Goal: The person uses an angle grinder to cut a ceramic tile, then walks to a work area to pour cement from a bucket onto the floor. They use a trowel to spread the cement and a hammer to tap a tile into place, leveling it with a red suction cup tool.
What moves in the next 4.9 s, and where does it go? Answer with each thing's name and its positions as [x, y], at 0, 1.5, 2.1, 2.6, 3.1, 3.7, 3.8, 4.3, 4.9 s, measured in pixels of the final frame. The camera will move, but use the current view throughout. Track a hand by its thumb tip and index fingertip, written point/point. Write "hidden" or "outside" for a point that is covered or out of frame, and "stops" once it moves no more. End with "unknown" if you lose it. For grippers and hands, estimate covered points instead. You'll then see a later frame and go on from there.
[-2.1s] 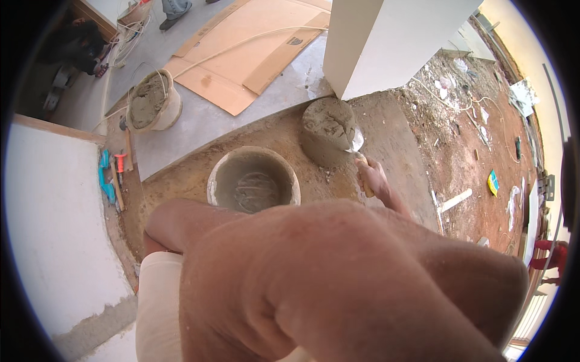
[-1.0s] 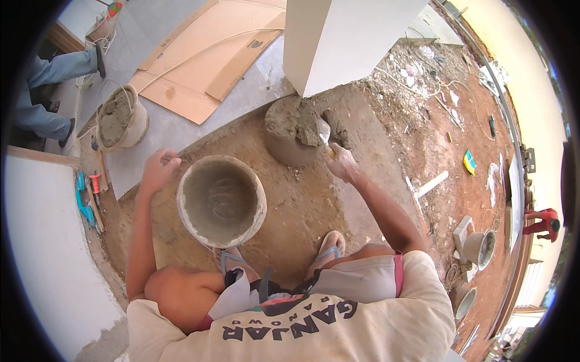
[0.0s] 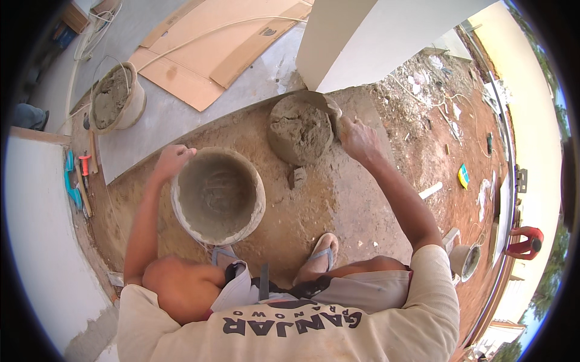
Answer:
steel trowel with wooden handle: [330, 108] [321, 102] [319, 122] [322, 115] [329, 117] [336, 124] [329, 124] [315, 114] [316, 114]
empty cement-stained bucket: [217, 195] [166, 187] [153, 189] [157, 187] stops
left hand: [193, 153]/[184, 161] [125, 169]/[133, 167] [120, 153]/[118, 157] [178, 134]/[175, 132] [182, 139]/[178, 137] [195, 144]/[191, 140] [199, 143]/[195, 139] [206, 147]/[200, 139] [207, 148]/[202, 139]
right hand: [342, 137]/[342, 122] [337, 133]/[338, 124] [326, 150]/[332, 139] [322, 131]/[331, 128] [330, 129]/[339, 129] [341, 141]/[347, 150] [338, 141]/[343, 151] [319, 129]/[324, 140] [323, 125]/[327, 141]

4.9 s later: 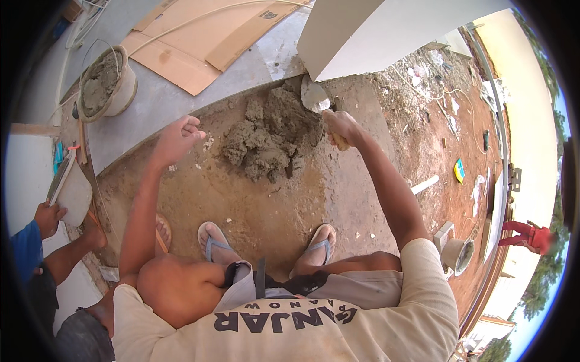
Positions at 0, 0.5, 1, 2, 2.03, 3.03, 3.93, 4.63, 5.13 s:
steel trowel with wooden handle: [318, 100] [315, 106] [314, 100] [319, 106] [318, 106] [303, 107] [341, 143] [364, 186] [364, 196]
mortar bucket with wire handle and orange base: [106, 83] [106, 83] [106, 83] [106, 83] [106, 83] [106, 83] [106, 83] [128, 177] [190, 205]
left hand: [202, 134]/[196, 123] [210, 131]/[203, 119] [210, 136]/[204, 124] [191, 94]/[180, 91] [191, 94]/[180, 92] [187, 96]/[178, 94] [125, 99]/[121, 104] [79, 156]/[97, 159] [125, 141]/[162, 149]
right hand: [325, 112]/[328, 129] [324, 119]/[327, 131] [319, 113]/[319, 124] [315, 128]/[331, 122] [312, 127]/[329, 122] [305, 138]/[317, 126] [346, 180]/[355, 166] [355, 211]/[364, 204] [287, 186]/[286, 192]

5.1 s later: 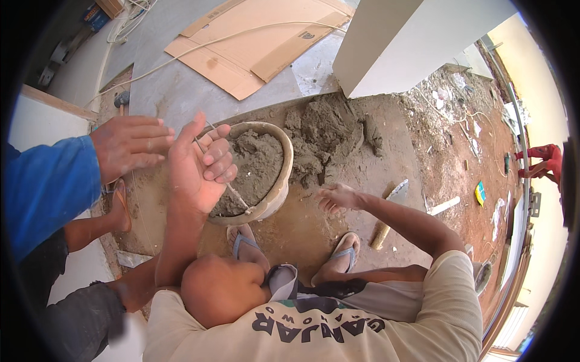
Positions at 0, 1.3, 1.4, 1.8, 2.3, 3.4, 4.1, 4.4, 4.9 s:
steel trowel with wooden handle: [391, 206] [391, 206] [391, 206] [391, 206] [391, 206] [317, 148] [273, 133] [288, 140] [285, 125]
mortar bucket with wire handle and orange base: [248, 172] [254, 155] [236, 135] [204, 74] [169, 90] [175, 82] [96, 54] hidden hidden
left hand: [196, 115]/[225, 129] [202, 151]/[213, 152] [183, 136]/[198, 133] [123, 87]/[124, 102] [179, 90]/[165, 90] [198, 107]/[185, 96] [224, 96]/[215, 85] [214, 106]/[204, 96] [226, 106]/[216, 93]
right hand: [320, 193]/[318, 199] [308, 133]/[302, 147] [302, 108]/[300, 124] [309, 61]/[308, 66] [394, 224]/[403, 225] [343, 185]/[345, 167] [291, 157]/[300, 150] [306, 160]/[317, 153] [299, 141]/[309, 136]

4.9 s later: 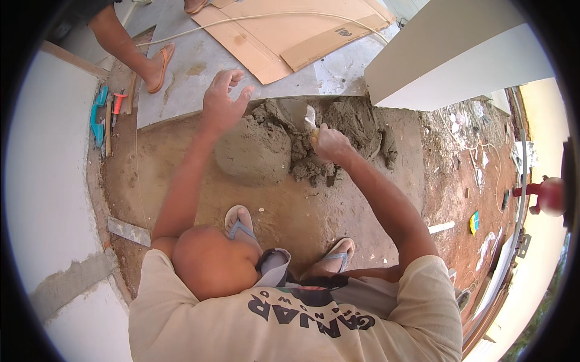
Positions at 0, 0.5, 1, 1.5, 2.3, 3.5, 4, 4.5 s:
steel trowel with wooden handle: [304, 118] [281, 134] [315, 151] [370, 212] stops
steel hammer with wooden handle: [108, 129] [108, 129] [108, 129] [108, 129] [108, 111] [370, 154] [416, 206] [399, 192]
chisel with orange-red grip: [118, 104] [118, 104] [118, 104] [118, 104] [118, 108] [358, 199] [388, 157] [390, 149]
left hand: [249, 88]/[241, 73] [236, 98]/[224, 83] [200, 98]/[189, 92] [130, 126]/[123, 128] [119, 120]/[114, 121] [310, 183]/[320, 170] [363, 144]/[361, 141] [379, 129]/[382, 132]
right hand: [315, 138]/[326, 134] [308, 158]/[322, 159] [345, 181]/[352, 171] [385, 206]/[389, 206] [396, 236]/[401, 240] [357, 162]/[327, 143] [422, 195]/[422, 179] [402, 174]/[403, 165]

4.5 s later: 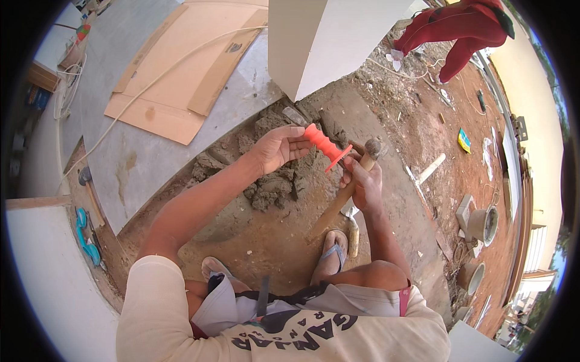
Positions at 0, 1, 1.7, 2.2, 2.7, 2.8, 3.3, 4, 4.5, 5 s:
steel hammer with wooden handle: [351, 184] [335, 189] [321, 159] [293, 132] [285, 138] [288, 140] [283, 139] [301, 144] [327, 161] [200, 190]
chisel with orange-red grip: [323, 142] [296, 118] [295, 116] [288, 110] [285, 108] [288, 107] [292, 116] [288, 118] [278, 132] [223, 205]
left hand: [302, 130]/[308, 129] [294, 104]/[298, 105] [289, 103]/[297, 103] [285, 100]/[292, 101] [283, 100]/[291, 100] [286, 99]/[294, 100] [289, 107]/[294, 111] [284, 105]/[290, 107] [292, 122]/[283, 119] [240, 154]/[243, 152]
right hand: [349, 159]/[349, 146] [334, 199]/[336, 190] [323, 181]/[331, 166] [301, 157]/[310, 143] [299, 158]/[308, 144] [302, 158]/[311, 143] [300, 165]/[309, 154] [311, 166]/[322, 159] [333, 168]/[335, 159] [253, 187]/[237, 162]

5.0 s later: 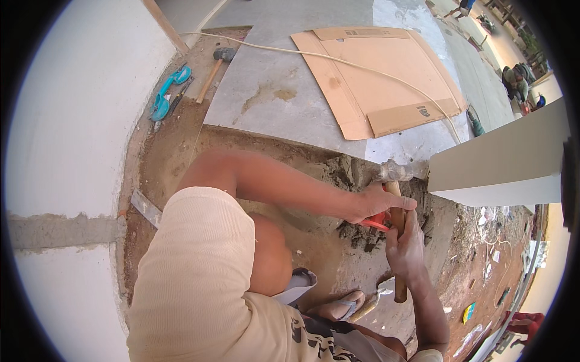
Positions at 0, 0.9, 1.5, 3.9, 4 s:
steel trowel with wooden handle: [378, 295] [378, 295] [378, 295] [429, 228] [429, 230]
steel hammer with wooden handle: [397, 206] [154, 185] [140, 206] hidden hidden
chisel with orange-red grip: [374, 222] [144, 186] hidden hidden hidden
left hand: [413, 204]/[398, 197] [152, 167]/[147, 169] [140, 163]/[132, 161] [450, 26]/[444, 15] [449, 29]/[443, 18]
right hand: [395, 228]/[402, 204] [404, 261]/[409, 250] [384, 319]/[392, 319] [419, 249]/[425, 253] [420, 249]/[426, 253]

